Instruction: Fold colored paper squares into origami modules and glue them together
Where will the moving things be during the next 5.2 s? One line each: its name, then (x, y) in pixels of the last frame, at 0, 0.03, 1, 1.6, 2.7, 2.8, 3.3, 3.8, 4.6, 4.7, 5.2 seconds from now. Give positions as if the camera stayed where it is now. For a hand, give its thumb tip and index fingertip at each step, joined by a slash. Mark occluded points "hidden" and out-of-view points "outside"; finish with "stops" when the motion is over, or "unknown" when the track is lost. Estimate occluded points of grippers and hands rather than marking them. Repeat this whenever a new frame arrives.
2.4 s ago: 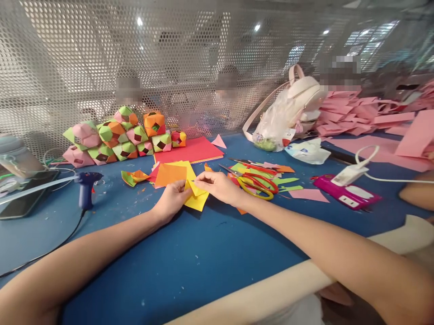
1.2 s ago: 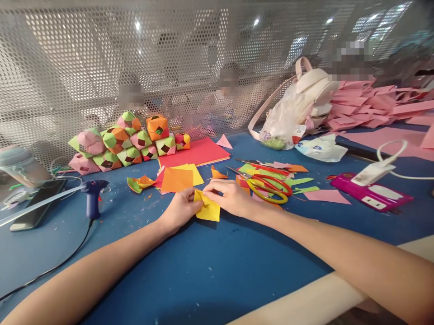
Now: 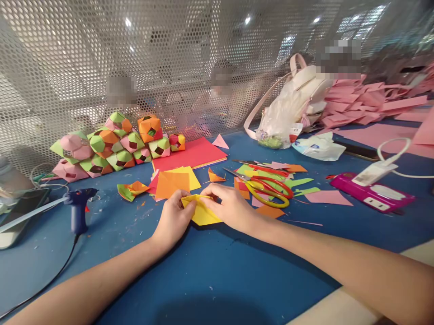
left hand: (196, 201)/(194, 202) (196, 202)/(194, 203) (198, 199)/(203, 201) (204, 202)/(197, 204) (199, 200)/(197, 199) (198, 200)/(197, 199) (200, 201)/(198, 203) (202, 203)/(200, 209) (208, 205)/(204, 207) (208, 205)/(201, 209) (208, 210)/(204, 217)
right hand: (202, 197)/(203, 203) (202, 197)/(203, 204) (203, 196)/(202, 202) (205, 195)/(203, 189) (210, 201)/(209, 204) (209, 203)/(207, 206) (210, 177)/(202, 194) (199, 196)/(201, 201) (201, 196)/(205, 202) (200, 197)/(204, 202) (201, 200)/(200, 208)

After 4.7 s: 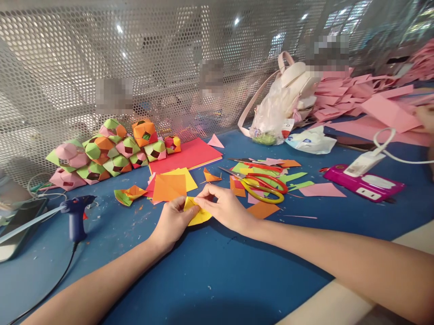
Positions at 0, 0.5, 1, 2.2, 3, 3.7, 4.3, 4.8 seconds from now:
yellow folded paper square: (198, 211) (201, 218) (197, 210) (189, 202) (197, 205) (196, 207) (197, 211) (198, 213)
left hand: (203, 206)/(198, 211) (204, 211)/(201, 218) (199, 201)/(198, 210) (187, 196)/(186, 198) (189, 193)/(200, 191) (193, 195)/(204, 195) (195, 199)/(202, 203) (197, 201)/(202, 207)
right hand: (196, 199)/(200, 204) (197, 202)/(196, 209) (199, 196)/(198, 203) (195, 200)/(198, 200) (198, 188)/(193, 196) (196, 192)/(193, 198) (197, 196)/(197, 202) (197, 198)/(196, 202)

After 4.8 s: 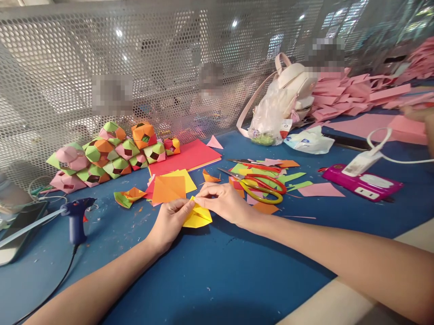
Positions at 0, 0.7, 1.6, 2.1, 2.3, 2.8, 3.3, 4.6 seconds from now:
yellow folded paper square: (197, 215) (201, 219) (201, 219) (203, 221) (201, 222) (192, 208) (191, 208) (196, 209)
left hand: (195, 202)/(201, 209) (199, 207)/(203, 210) (207, 214)/(206, 217) (203, 215)/(204, 214) (205, 214)/(202, 217) (197, 204)/(192, 206) (194, 205)/(189, 206) (193, 200)/(196, 208)

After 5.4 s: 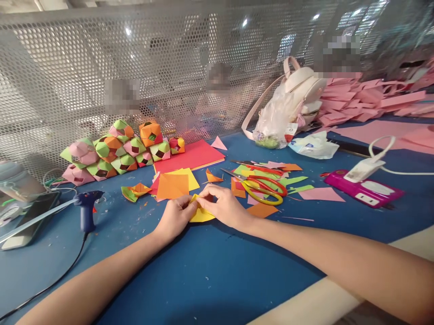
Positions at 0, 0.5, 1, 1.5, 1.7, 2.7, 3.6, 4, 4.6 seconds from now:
yellow folded paper square: (201, 211) (209, 180) (218, 165) (196, 223) (192, 241) (180, 219) (180, 223) (181, 226) (183, 232)
orange creased paper square: (172, 186) (174, 186) (171, 186) (172, 194) (168, 204) (178, 242) (175, 237) (177, 240) (179, 244)
left hand: (198, 201)/(196, 211) (181, 192)/(184, 189) (162, 198)/(168, 195) (166, 207)/(171, 204) (167, 217)/(174, 212) (177, 229)/(176, 228) (174, 230)/(174, 221) (174, 234)/(174, 228) (179, 233)/(171, 235)
right hand: (199, 198)/(202, 205) (210, 177)/(210, 181) (217, 161)/(215, 158) (193, 211)/(185, 211) (190, 228)/(178, 229) (184, 218)/(185, 222) (188, 225)/(198, 232) (190, 227)/(197, 234) (190, 226)/(192, 233)

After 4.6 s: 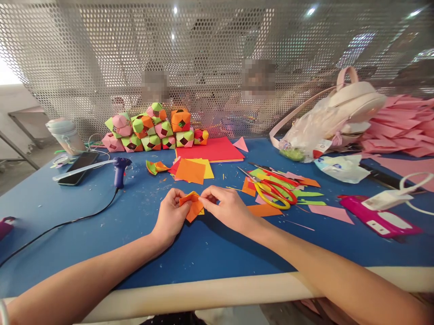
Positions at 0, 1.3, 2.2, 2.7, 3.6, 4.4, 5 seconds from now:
yellow folded paper square: (196, 201) (194, 202) (197, 208) (197, 224) (173, 199) (196, 192) (187, 187)
orange creased paper square: (193, 207) (195, 211) (188, 205) (188, 220) (164, 198) (191, 195) (181, 187)
blue hot glue gun: (121, 166) (121, 166) (121, 166) (119, 170) (177, 181) (202, 172) (203, 181)
left hand: (193, 201)/(186, 201) (194, 207)/(192, 208) (183, 204)/(183, 201) (181, 216)/(178, 213) (160, 196)/(161, 192) (192, 191)/(192, 189) (183, 180)/(181, 182)
right hand: (203, 198)/(204, 204) (198, 203)/(197, 206) (180, 185)/(180, 187) (118, 175)/(126, 171) (177, 192)/(177, 193) (195, 183)/(197, 180) (204, 190)/(206, 191)

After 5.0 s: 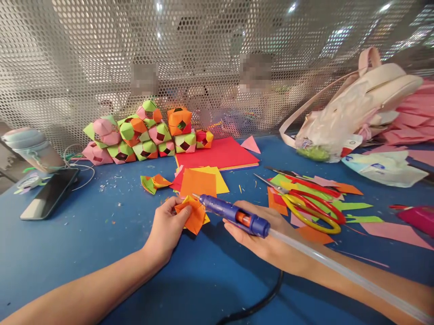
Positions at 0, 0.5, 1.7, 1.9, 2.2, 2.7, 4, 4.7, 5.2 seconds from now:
yellow folded paper square: (200, 214) (201, 217) (202, 219) (203, 219) (203, 219) (202, 217) (203, 219) (201, 214) (229, 260)
orange creased paper square: (193, 215) (195, 220) (196, 222) (197, 222) (197, 222) (196, 219) (197, 221) (193, 214) (219, 262)
blue hot glue gun: (234, 216) (227, 222) (227, 228) (227, 225) (229, 224) (228, 223) (229, 225) (236, 203) (221, 214)
left hand: (195, 205)/(190, 206) (196, 208)/(197, 211) (196, 210)/(198, 212) (196, 210)/(197, 211) (197, 210)/(196, 212) (196, 209)/(195, 210) (199, 209)/(198, 210) (195, 204)/(188, 205) (222, 240)/(210, 246)
right hand: (230, 223)/(234, 224) (230, 230)/(233, 233) (232, 231)/(235, 234) (231, 230)/(235, 231) (232, 230)/(235, 232) (232, 229)/(238, 232) (231, 230)/(236, 232) (231, 212)/(226, 209) (219, 223)/(219, 220)

